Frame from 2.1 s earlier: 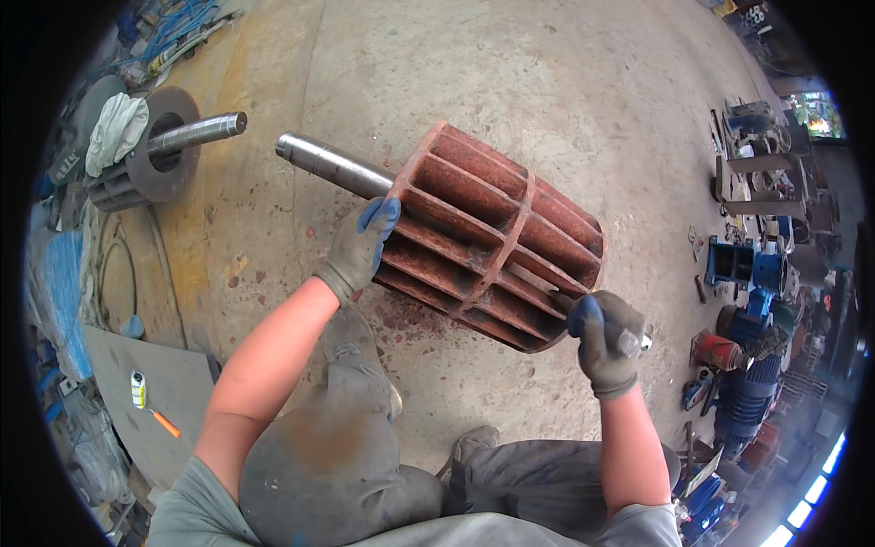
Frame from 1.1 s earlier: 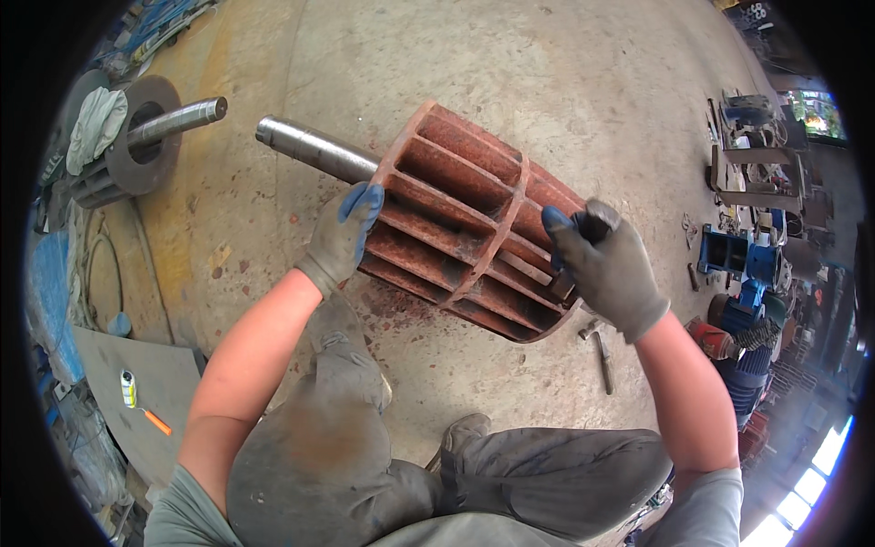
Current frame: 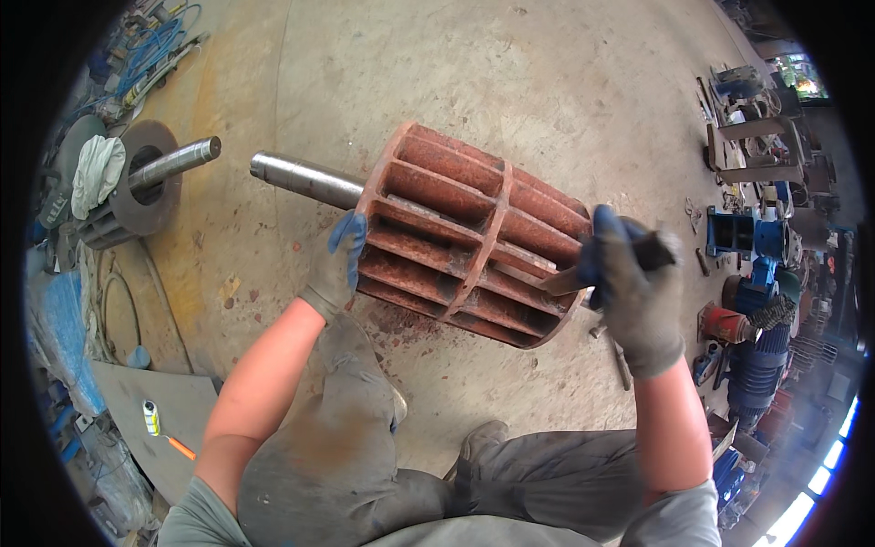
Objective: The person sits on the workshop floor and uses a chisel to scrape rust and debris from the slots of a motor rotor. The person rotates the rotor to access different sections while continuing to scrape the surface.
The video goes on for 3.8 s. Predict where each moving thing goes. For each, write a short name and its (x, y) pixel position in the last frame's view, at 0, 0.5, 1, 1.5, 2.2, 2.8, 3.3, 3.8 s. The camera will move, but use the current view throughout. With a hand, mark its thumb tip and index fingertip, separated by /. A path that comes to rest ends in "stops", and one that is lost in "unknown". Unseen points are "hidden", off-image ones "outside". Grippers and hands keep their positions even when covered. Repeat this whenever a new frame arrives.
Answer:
rusty slotted rotor with steel shaft: (476, 237) (470, 237) (470, 236) (465, 244) (466, 247) (458, 249) (449, 255) (450, 249)
steel chisel: (611, 265) (552, 273) (575, 279) (492, 285) (487, 258) (483, 273) (466, 250) (459, 225)
left hand: (352, 217)/(373, 217) (350, 227)/(368, 229) (358, 247)/(370, 229) (365, 261)/(368, 244) (365, 258)/(368, 239) (372, 246)/(374, 235) (392, 208)/(391, 228) (392, 198)/(391, 224)
right hand: (601, 213)/(590, 264) (517, 241)/(523, 284) (595, 239)/(572, 279) (464, 250)/(470, 289) (461, 213)/(472, 264) (453, 248)/(468, 286) (442, 192)/(448, 238) (418, 218)/(447, 236)

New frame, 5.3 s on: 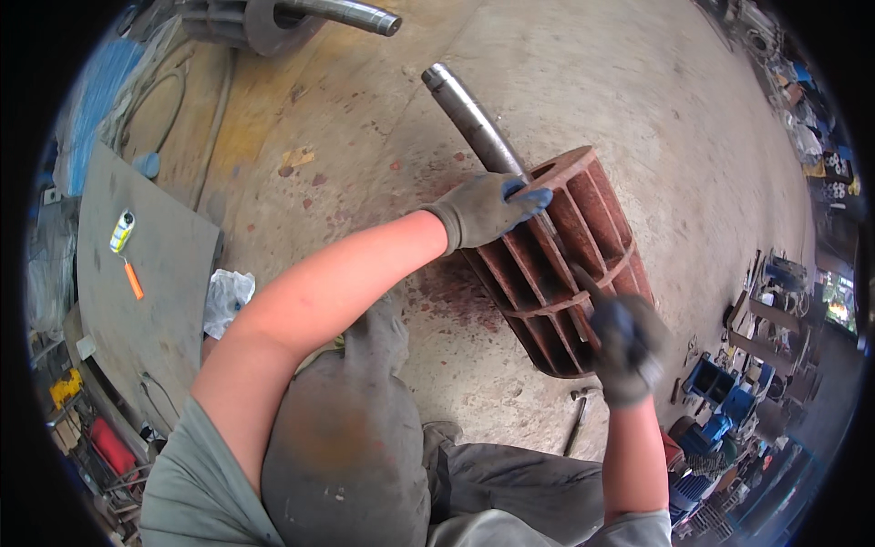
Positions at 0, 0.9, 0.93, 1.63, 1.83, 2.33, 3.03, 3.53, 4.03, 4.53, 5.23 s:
steel chisel: (612, 321) (651, 304) (656, 306) (604, 289) (635, 285) (644, 271) (611, 284) (623, 302) (646, 306) (636, 291) (544, 315)
left hand: (550, 196)/(510, 212) (574, 180)/(523, 204) (577, 179)/(525, 202) (582, 179)/(531, 205) (581, 177)/(530, 202) (574, 178)/(522, 203) (553, 187)/(512, 203) (539, 193)/(509, 209) (546, 192)/(503, 208) (547, 192)/(509, 206) (563, 182)/(515, 203)
right hand: (624, 324)/(611, 326) (650, 280)/(624, 281) (655, 286)/(629, 288) (588, 275)/(596, 281) (597, 265)/(599, 270) (649, 234)/(624, 262) (596, 264)/(596, 266) (684, 285)/(615, 277) (699, 294)/(635, 287) (698, 266)/(633, 267) (476, 350)/(477, 345)

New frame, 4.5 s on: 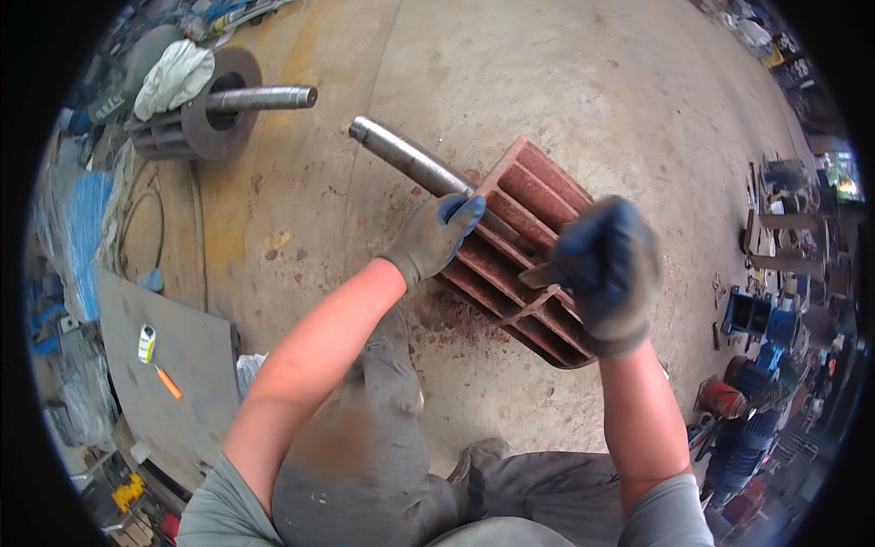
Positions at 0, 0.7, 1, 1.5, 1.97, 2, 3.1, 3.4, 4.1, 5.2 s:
rusty slotted rotor with steel shaft: (536, 253) (543, 249) (548, 245) (550, 249) (551, 246) stops
steel chisel: (581, 269) (495, 323) (515, 300) (483, 315) (509, 306) (524, 305) (542, 222) (544, 244) (535, 270) (550, 267)
left hand: (487, 199)/(464, 224) (498, 184)/(470, 218) (493, 178)/(463, 215) (490, 171)/(460, 210) (487, 172)/(463, 209) (488, 171)/(464, 208) (482, 165)/(474, 187) (483, 166)/(478, 196) (484, 162)/(477, 200) (477, 160)/(471, 189)
right hand: (639, 219)/(574, 246) (438, 373)/(440, 368) (434, 355)/(441, 340) (413, 387)/(417, 372) (442, 337)/(453, 332) (449, 327)/(460, 325) (585, 193)/(536, 210) (588, 231)/(533, 243) (551, 298)/(550, 296) (547, 295)/(541, 273)

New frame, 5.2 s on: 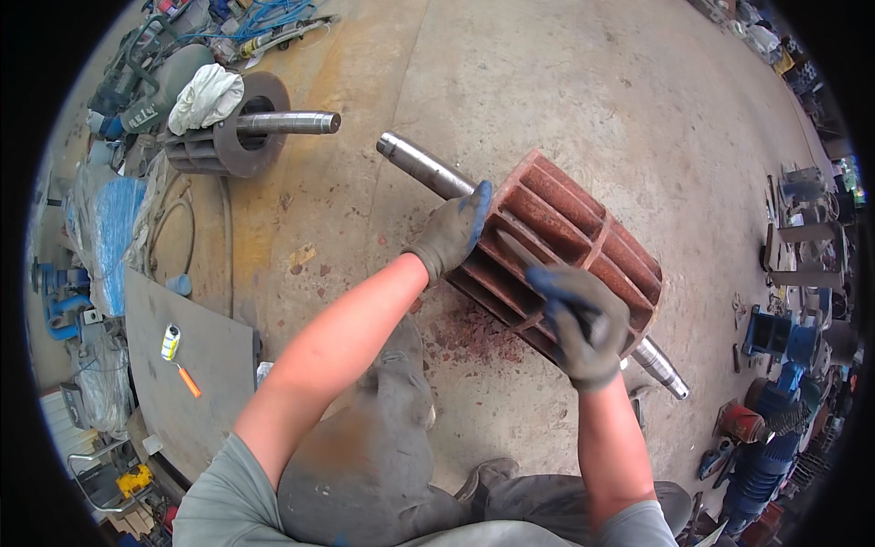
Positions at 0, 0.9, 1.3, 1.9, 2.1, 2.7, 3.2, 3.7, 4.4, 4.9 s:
steel chisel: (550, 280) (537, 284) (548, 283) (558, 286) (544, 266) (551, 282) (693, 389) (641, 353) (619, 305) (666, 328)
left hand: (486, 182)/(485, 210) (487, 184)/(483, 217) (486, 186)/(485, 210) (482, 187)/(482, 212) (481, 188)/(484, 207) (476, 186)/(478, 197) (471, 180)/(480, 205) (482, 180)/(478, 215) (486, 179)/(477, 218) (465, 180)/(482, 204)
right hand: (547, 308)/(539, 285) (528, 298)/(521, 278) (548, 284)/(538, 268) (559, 262)/(548, 267) (549, 245)/(534, 253) (556, 275)/(539, 284) (698, 415)/(691, 409) (644, 362)/(641, 359) (603, 313)/(610, 318) (665, 322)/(656, 310)

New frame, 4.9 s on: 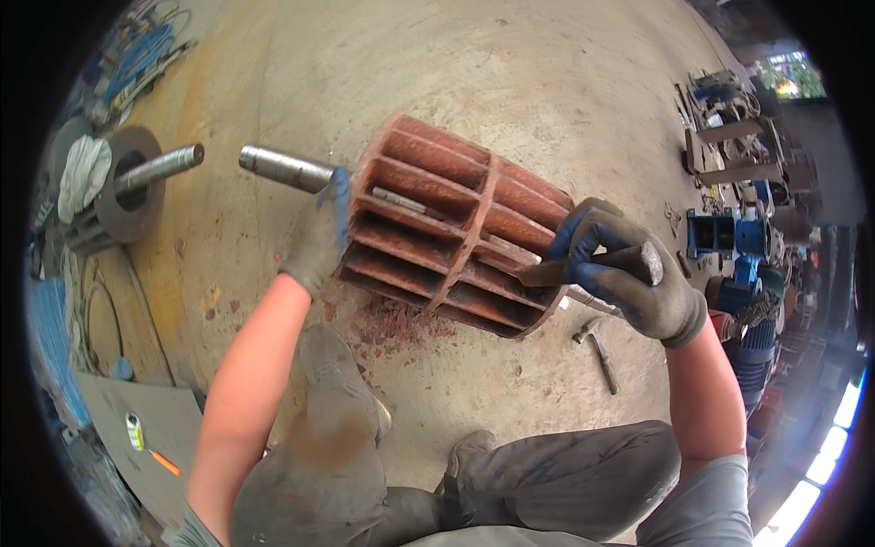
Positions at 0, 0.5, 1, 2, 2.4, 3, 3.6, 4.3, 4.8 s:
rusty slotted rotor with steel shaft: (458, 227) (443, 229) (439, 231) (435, 226) (439, 228) stops
steel chisel: (591, 268) (593, 277) (588, 262) (558, 290) (580, 295) (562, 287) (569, 276) (565, 278) (575, 270)
left hand: (330, 167)/(361, 186) (312, 175)/(343, 178) (309, 177)/(338, 180) (307, 169)/(337, 173) (313, 169)/(339, 177) (318, 168)/(345, 179) (320, 169)/(347, 173) (309, 175)/(339, 175) (309, 172)/(343, 175)
right hand: (587, 263)/(573, 250) (648, 256)/(587, 241) (643, 230)/(589, 235) (620, 280)/(569, 280) (645, 305)/(599, 298) (630, 269)/(583, 281) (640, 256)/(602, 267) (651, 244)/(619, 265) (639, 231)/(601, 249)

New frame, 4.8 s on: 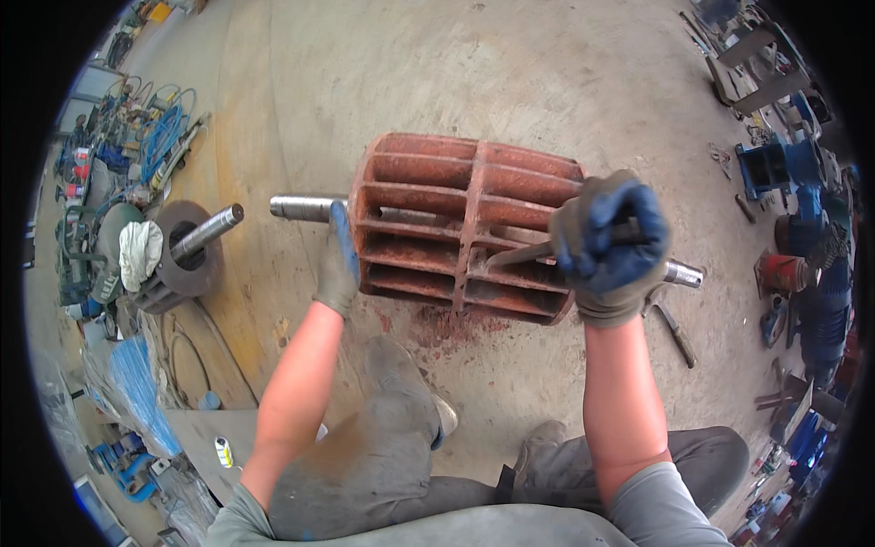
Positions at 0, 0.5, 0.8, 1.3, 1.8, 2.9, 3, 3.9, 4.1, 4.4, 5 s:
rusty slotted rotor with steel shaft: (469, 228) (475, 222) (477, 223) (478, 220) (481, 201) (479, 205) (479, 204) (479, 203) (475, 203) stops
steel chisel: (569, 246) (609, 234) (581, 252) (523, 341) (491, 297) (500, 293) (512, 289) (586, 210) (551, 235) (557, 234) (556, 226)
left hand: (329, 206)/(365, 200) (347, 190)/(377, 211) (351, 209)/(376, 201) (362, 209)/(378, 213) (372, 152)/(382, 194) (367, 153)/(379, 194) (366, 154)/(379, 194) (377, 152)/(388, 190) stops
right hand: (637, 184)/(593, 217) (671, 149)/(624, 177) (647, 171)/(590, 211) (478, 351)/(478, 346) (432, 325)/(450, 330) (432, 318)/(450, 313) (439, 311)/(456, 307) (594, 159)/(565, 188) (545, 173)/(539, 208) (561, 173)/(561, 219) (561, 154)/(561, 208)

